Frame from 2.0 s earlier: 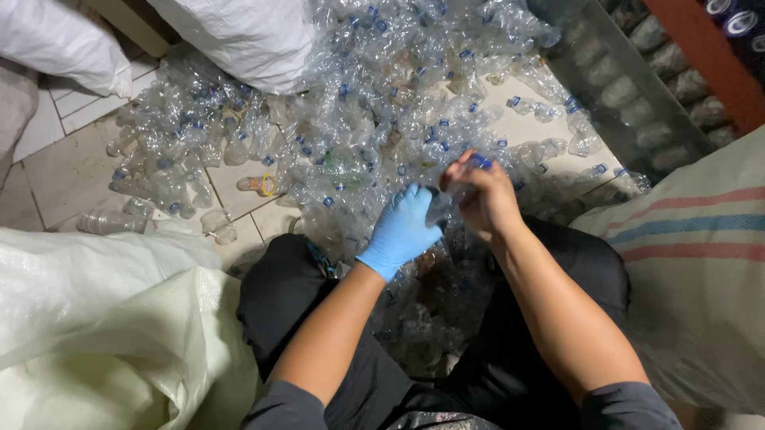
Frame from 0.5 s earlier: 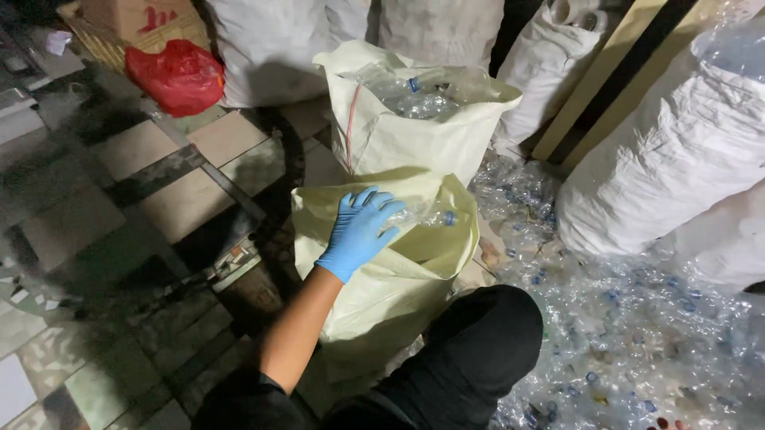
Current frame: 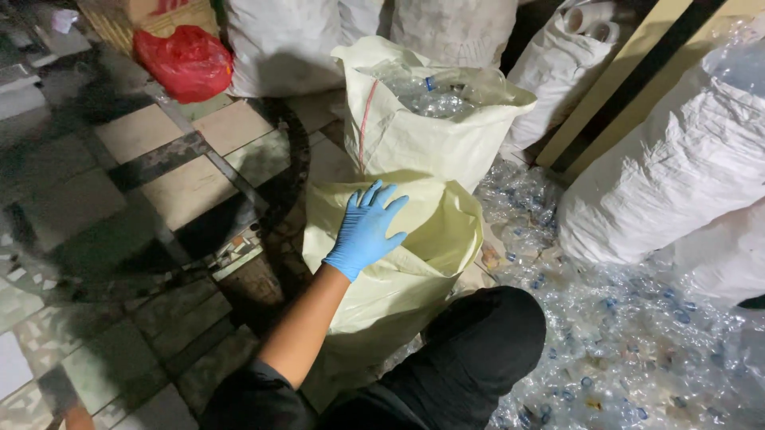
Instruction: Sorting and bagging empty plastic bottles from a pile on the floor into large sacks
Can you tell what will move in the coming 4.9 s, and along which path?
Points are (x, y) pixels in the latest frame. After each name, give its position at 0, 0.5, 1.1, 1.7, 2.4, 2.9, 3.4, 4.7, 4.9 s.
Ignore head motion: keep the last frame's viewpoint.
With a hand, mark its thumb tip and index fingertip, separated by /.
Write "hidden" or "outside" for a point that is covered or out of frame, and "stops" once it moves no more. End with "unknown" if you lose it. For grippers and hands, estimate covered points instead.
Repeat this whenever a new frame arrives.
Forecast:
crumpled clear plastic bottle: hidden hidden hidden hidden hidden (559, 414) (598, 411) outside outside
left hand: (403, 234)/(406, 197) (433, 249)/(438, 209) (607, 373)/(635, 348) (584, 403)/(587, 385) (611, 395)/(603, 375) (628, 388)/(620, 368) (616, 397)/(625, 369) outside outside/(592, 426)

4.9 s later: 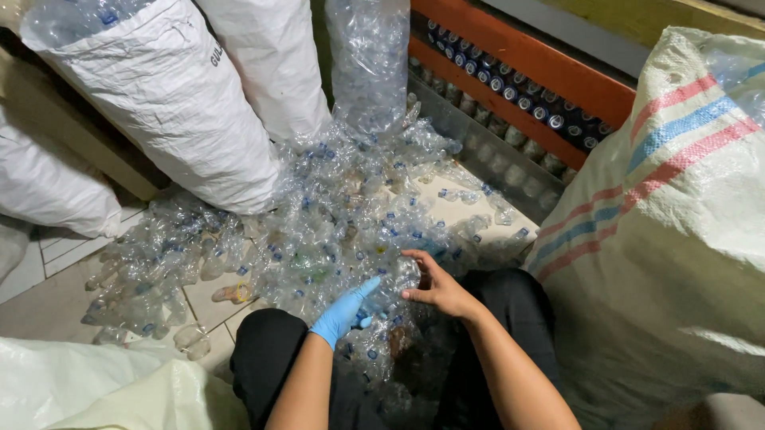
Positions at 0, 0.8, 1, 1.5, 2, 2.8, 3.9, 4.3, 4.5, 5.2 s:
crumpled clear plastic bottle: (392, 283) (392, 283) (393, 283) (389, 274) (387, 275) (383, 287) outside outside hidden hidden
left hand: (379, 275)/(379, 287) (396, 309)/(386, 276) (397, 312)/(387, 276) (387, 305)/(377, 264) (388, 294)/(380, 279) (392, 307)/(377, 287) outside outside outside (253, 293)/(218, 263)
right hand: (406, 296)/(404, 252) (399, 300)/(405, 259) (396, 302)/(404, 260) (383, 285)/(399, 251) (408, 266)/(396, 248) (402, 295)/(390, 265) (402, 294)/(390, 277) (410, 289)/(402, 278) (416, 298)/(408, 288) (384, 352)/(382, 339)

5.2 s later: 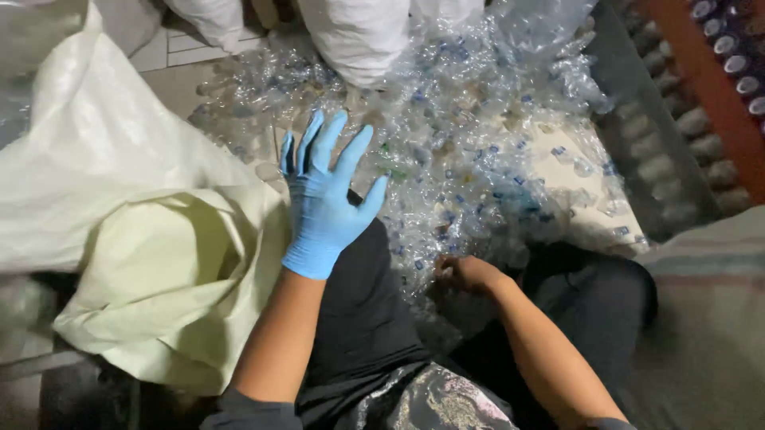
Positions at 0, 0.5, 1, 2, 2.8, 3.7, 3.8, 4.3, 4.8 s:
clear plastic bottle: hidden hidden hidden (489, 192) (472, 201) (473, 200) (458, 186) (213, 194) (135, 276)
left hand: (385, 175)/(373, 128) (452, 135)/(428, 91) (439, 133)/(415, 84) (471, 215)/(465, 198) (480, 204)/(466, 183) (459, 203)/(467, 185) (448, 190)/(456, 170) (227, 217)/(198, 205) (155, 284)/(121, 283)
right hand: (441, 280)/(442, 268) (432, 308)/(428, 287) (433, 299)/(429, 266) (508, 198)/(512, 175) (476, 214)/(484, 196) (477, 212)/(489, 181) (472, 214)/(490, 178) (462, 232)/(455, 204) (466, 240)/(460, 214)

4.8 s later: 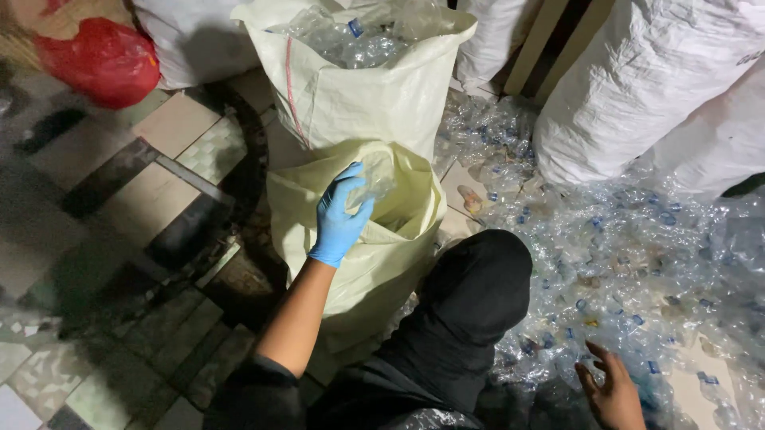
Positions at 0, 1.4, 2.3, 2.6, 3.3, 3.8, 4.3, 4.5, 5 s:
clear plastic bottle with blue neck: hidden hidden hidden hidden (635, 343) (640, 366) (623, 338) (618, 336) (628, 362)
left hand: (370, 200)/(363, 182) (489, 246)/(497, 211) (611, 334)/(633, 325) (609, 334)/(628, 326) (613, 366)/(647, 305) (613, 381)/(634, 376) (610, 361)/(611, 332) (603, 347)/(595, 338) (608, 375)/(607, 385)
right hand: (578, 372)/(590, 347) (542, 380)/(548, 362) (516, 401)/(521, 396) (520, 402)/(524, 395) (660, 349)/(662, 349) (681, 384)/(690, 355) (634, 329)/(651, 340) (628, 327)/(651, 341) (652, 360)/(645, 340)

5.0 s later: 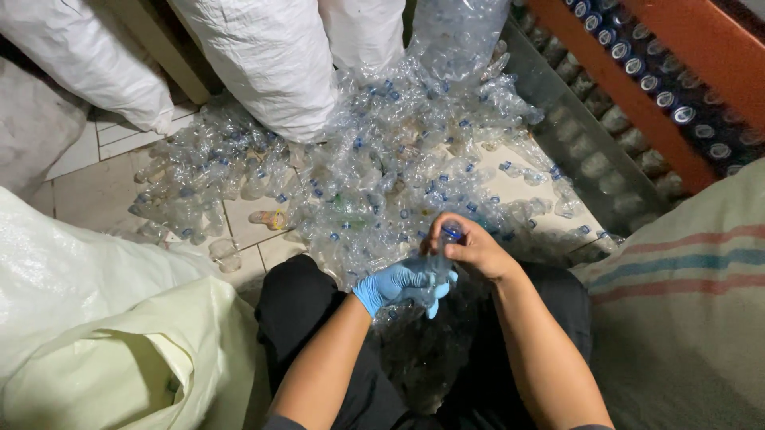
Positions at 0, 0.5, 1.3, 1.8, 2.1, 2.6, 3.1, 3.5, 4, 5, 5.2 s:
clear plastic bottle with blue neck: (438, 262) (423, 246) (269, 276) (61, 375) hidden hidden hidden hidden hidden hidden hidden
clear capless plastic bottle: hidden hidden hidden hidden hidden hidden hidden (428, 254) (417, 228) (446, 229) (440, 227)
left hand: (440, 280)/(446, 286) (433, 270)/(434, 263) (289, 281)/(287, 265) (102, 352)/(76, 352) (111, 351)/(42, 346) (198, 294)/(156, 269) (388, 236)/(385, 221) (397, 243)/(390, 234) (399, 252)/(384, 206) (437, 256)/(421, 229) (431, 265)/(411, 216)
right hand: (440, 255)/(430, 235) (414, 234)/(424, 222) (414, 224)/(407, 213) (414, 240)/(408, 231) (417, 248)/(413, 239) (412, 261)/(410, 250) (419, 273)/(421, 255) (418, 270)/(428, 258) (436, 206)/(437, 206) (483, 196)/(472, 187) (475, 189)/(477, 184)

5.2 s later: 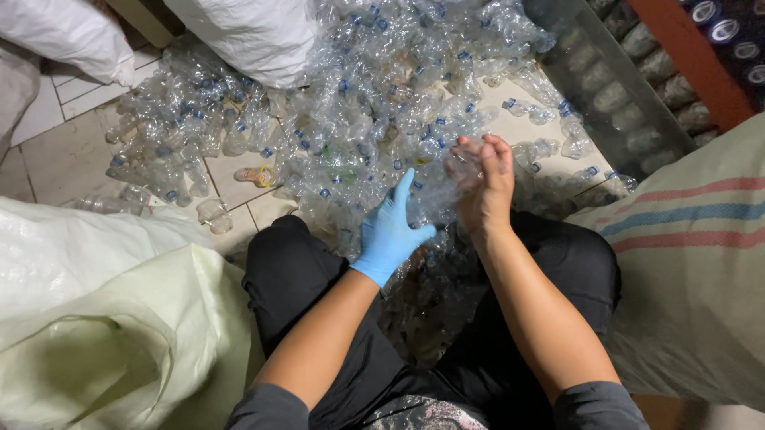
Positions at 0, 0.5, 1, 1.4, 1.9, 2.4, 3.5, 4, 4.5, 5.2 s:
clear capless plastic bottle: (445, 188) (444, 212) (448, 203) (440, 211) (426, 190) (123, 306) hidden hidden hidden hidden
left hand: (435, 229)/(411, 176) (424, 221)/(435, 243) (445, 233)/(424, 183) (419, 210)/(426, 219) (407, 198)/(409, 194) (146, 344)/(82, 330) (126, 376)/(56, 360) (390, 213)/(388, 185) (403, 224)/(395, 207) (404, 228)/(396, 205)
right hand: (484, 143)/(487, 135) (459, 186)/(447, 167) (465, 157)/(475, 154) (438, 189)/(437, 173) (433, 201)/(445, 147) (434, 180)/(425, 164) (405, 209)/(405, 197) (420, 271)/(418, 256) (429, 234)/(437, 220) (457, 221)/(473, 207)

